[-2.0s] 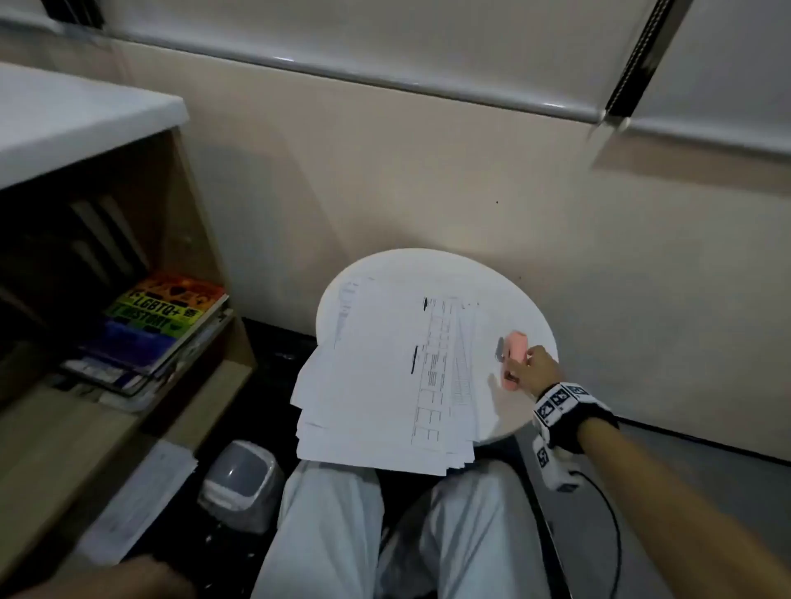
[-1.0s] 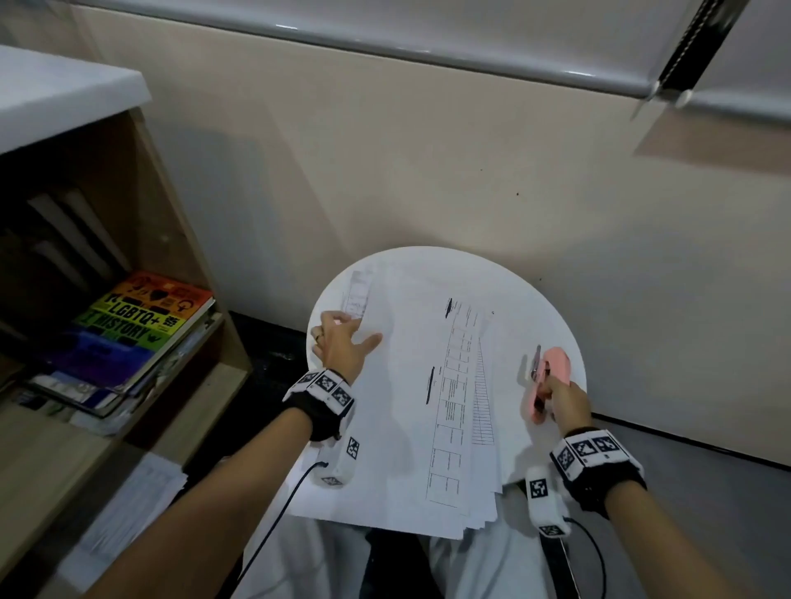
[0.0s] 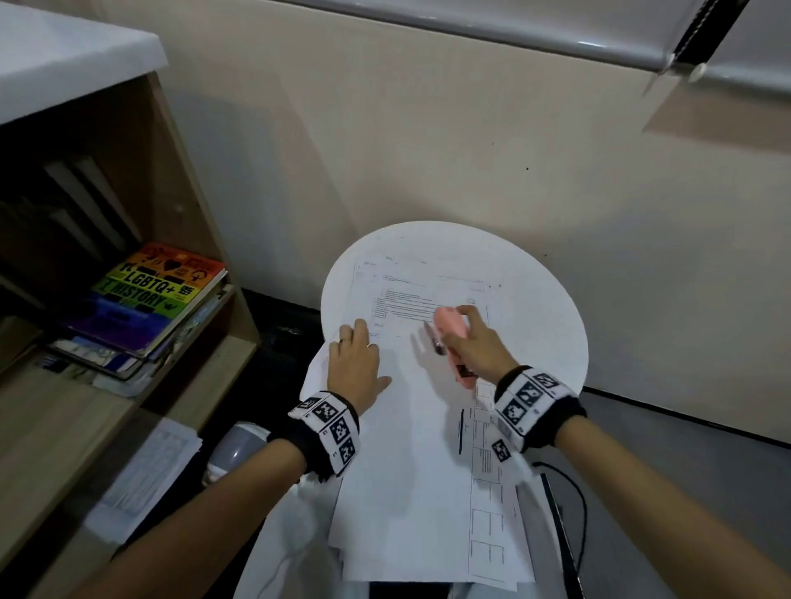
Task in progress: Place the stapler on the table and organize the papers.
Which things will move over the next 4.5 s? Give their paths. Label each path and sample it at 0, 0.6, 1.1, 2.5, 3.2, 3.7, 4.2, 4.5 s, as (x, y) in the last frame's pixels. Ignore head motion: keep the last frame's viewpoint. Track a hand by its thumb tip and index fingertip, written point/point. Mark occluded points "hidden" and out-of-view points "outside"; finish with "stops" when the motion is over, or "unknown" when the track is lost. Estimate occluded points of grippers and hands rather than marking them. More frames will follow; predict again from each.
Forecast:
pink stapler: (454, 342) (409, 338) (406, 325) (465, 340) (457, 324) (463, 325) (464, 321) (467, 319)
left hand: (391, 375)/(373, 354) (394, 383)/(389, 329) (399, 385)/(389, 330) (452, 382)/(441, 331) (450, 380)/(441, 329) (447, 382)/(445, 329) (448, 382)/(451, 329) (440, 332)/(444, 326)
right hand: (447, 333)/(453, 309) (402, 355)/(419, 318) (397, 335)/(414, 308) (462, 342)/(471, 331) (464, 333)/(465, 308) (456, 324)/(469, 313) (460, 325)/(467, 307) (468, 331)/(470, 301)

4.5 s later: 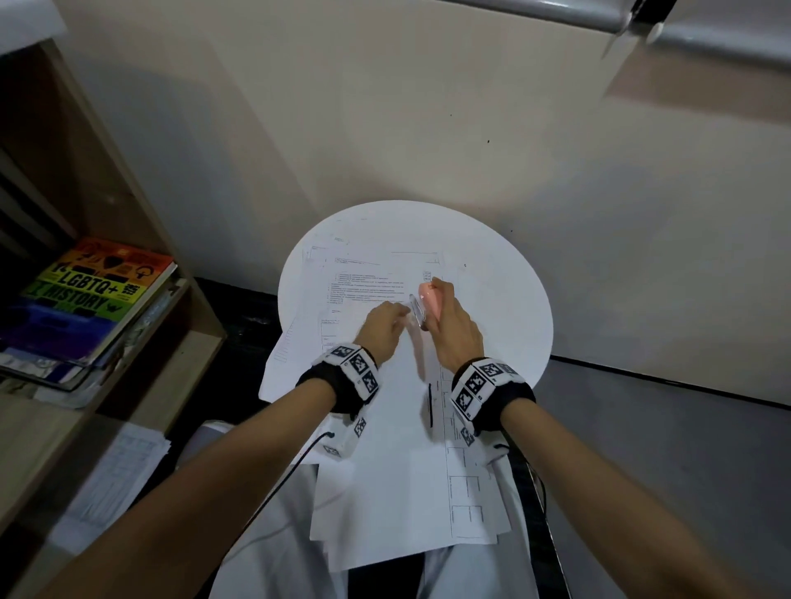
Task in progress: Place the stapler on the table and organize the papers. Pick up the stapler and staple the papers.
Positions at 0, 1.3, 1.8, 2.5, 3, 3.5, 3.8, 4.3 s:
pink stapler: (429, 304) (456, 356) (474, 349) (499, 339) (508, 324) (500, 319) (469, 336) (479, 335)
paper stack with printed form boxes: (405, 436) (405, 436) (405, 436) (405, 436) (405, 436) (413, 421) (415, 423) (417, 415)
left hand: (403, 318)/(407, 312) (201, 441)/(206, 440) unknown
right hand: (431, 316)/(431, 285) (449, 346)/(450, 322) unknown

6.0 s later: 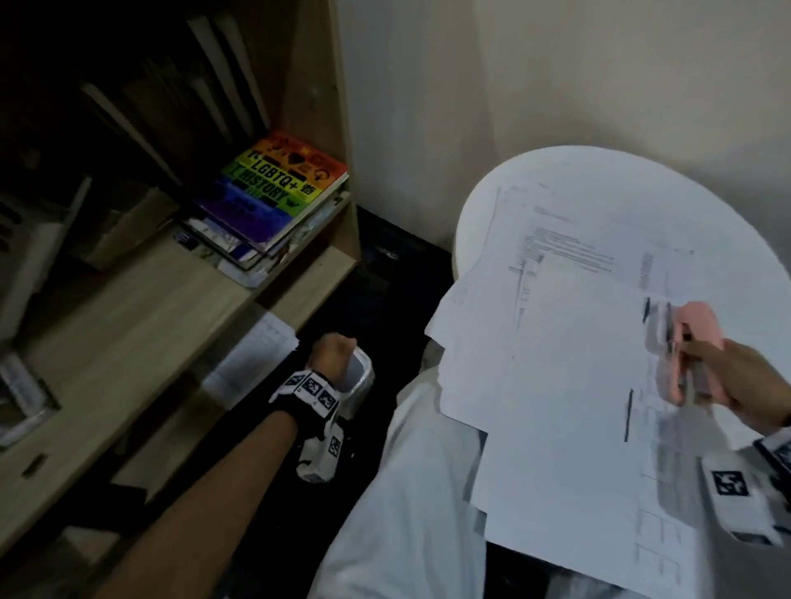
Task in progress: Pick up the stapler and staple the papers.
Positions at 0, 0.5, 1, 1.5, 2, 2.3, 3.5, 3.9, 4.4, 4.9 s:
pink stapler: hidden hidden hidden (762, 367) (737, 344) (746, 329) outside hidden outside outside
paper stack with printed form boxes: (587, 414) (587, 414) (587, 414) (571, 391) (577, 397) (578, 387) (728, 216) (701, 243) (674, 203) (719, 216)

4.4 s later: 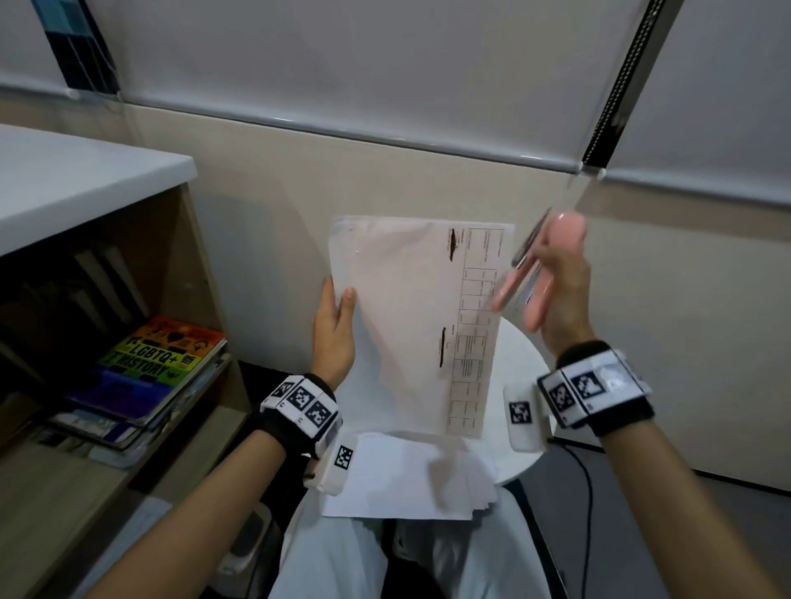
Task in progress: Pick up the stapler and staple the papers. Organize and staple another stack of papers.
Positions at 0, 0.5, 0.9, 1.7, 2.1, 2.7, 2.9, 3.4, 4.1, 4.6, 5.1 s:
pink stapler: (546, 264) (508, 307) (537, 232) (438, 200) (542, 296) (570, 377) (554, 375) (523, 364) (509, 411) (524, 384) (404, 392)
paper stack with printed form boxes: (414, 324) (435, 326) (438, 325) (412, 323) (446, 326) (535, 412) (520, 411) (485, 391) (478, 393) (490, 381) (490, 381)
paper stack with printed text: (402, 475) (402, 475) (402, 475) (402, 475) (402, 475) (402, 475) (422, 386) (386, 382) (364, 340) (423, 478) (419, 488)
left hand: (350, 283)/(332, 266) (390, 283)/(382, 270) (392, 275)/(389, 265) (397, 295)/(388, 277) (407, 279)/(382, 256) (389, 415)/(340, 392) (380, 411)/(344, 376) (343, 395)/(320, 356) (306, 324)/(293, 307) (387, 438)/(375, 405) (395, 420)/(385, 373)
right hand: (530, 245)/(528, 241) (498, 297)/(502, 278) (517, 210)/(543, 200) (420, 177)/(433, 181) (540, 272)/(519, 277) (559, 362)/(561, 374) (538, 360)/(547, 374) (510, 348)/(520, 361) (499, 393)/(500, 402) (511, 367)/(511, 367) (393, 389)/(410, 385)

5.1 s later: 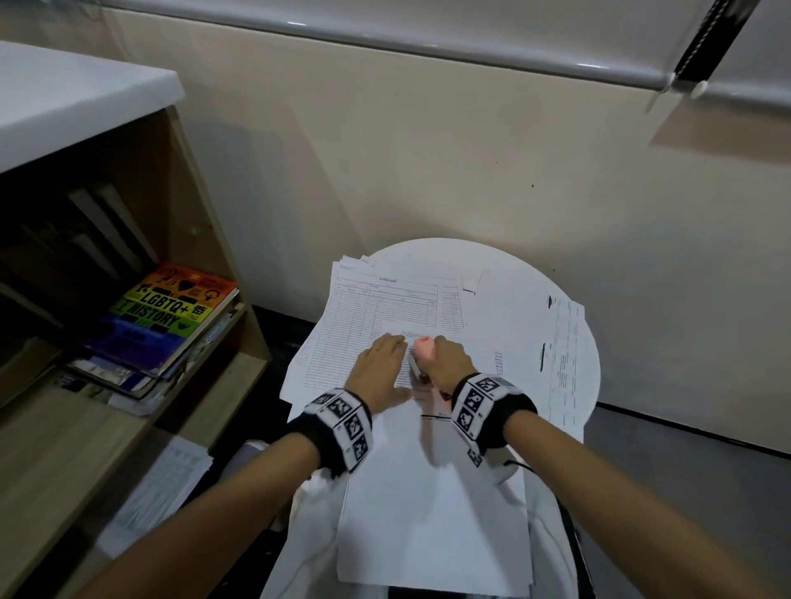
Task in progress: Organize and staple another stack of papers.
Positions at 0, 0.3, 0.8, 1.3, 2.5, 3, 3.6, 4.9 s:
pink stapler: (425, 357) (427, 352) (421, 343) (418, 334) (468, 347) (466, 335) (480, 333) hidden
left hand: (414, 388)/(404, 336) (415, 405)/(398, 340) (413, 405)/(401, 342) (414, 405)/(404, 345) (450, 400)/(447, 345) (449, 401)/(451, 346) (459, 347)/(464, 345) unknown
right hand: (414, 354)/(433, 349) (422, 354)/(438, 343) (411, 344)/(432, 337) (414, 336)/(430, 328) (462, 349)/(479, 334) (466, 340)/(476, 328) (475, 338)/(484, 321) unknown

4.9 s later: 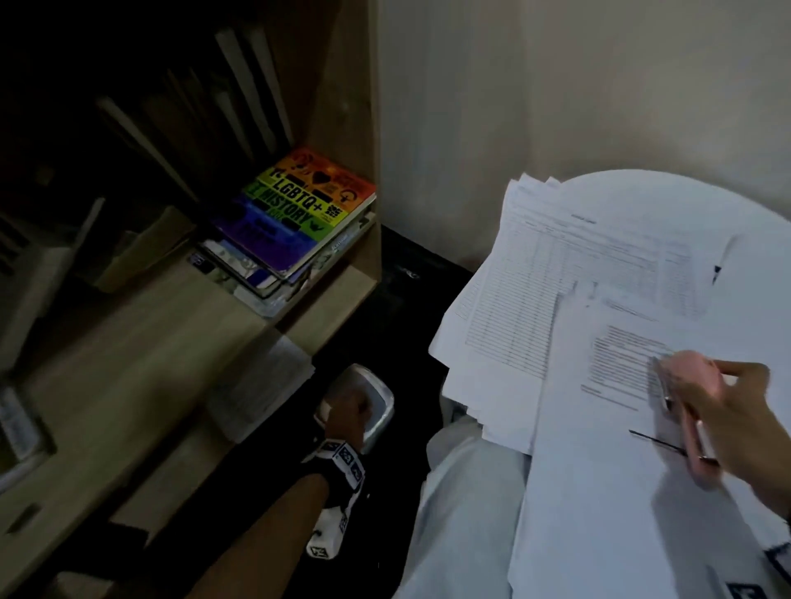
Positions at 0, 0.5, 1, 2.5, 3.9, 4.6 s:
pink stapler: hidden hidden (695, 407) outside outside outside
paper stack with printed text: (643, 469) (643, 469) (643, 469) (632, 470) outside outside

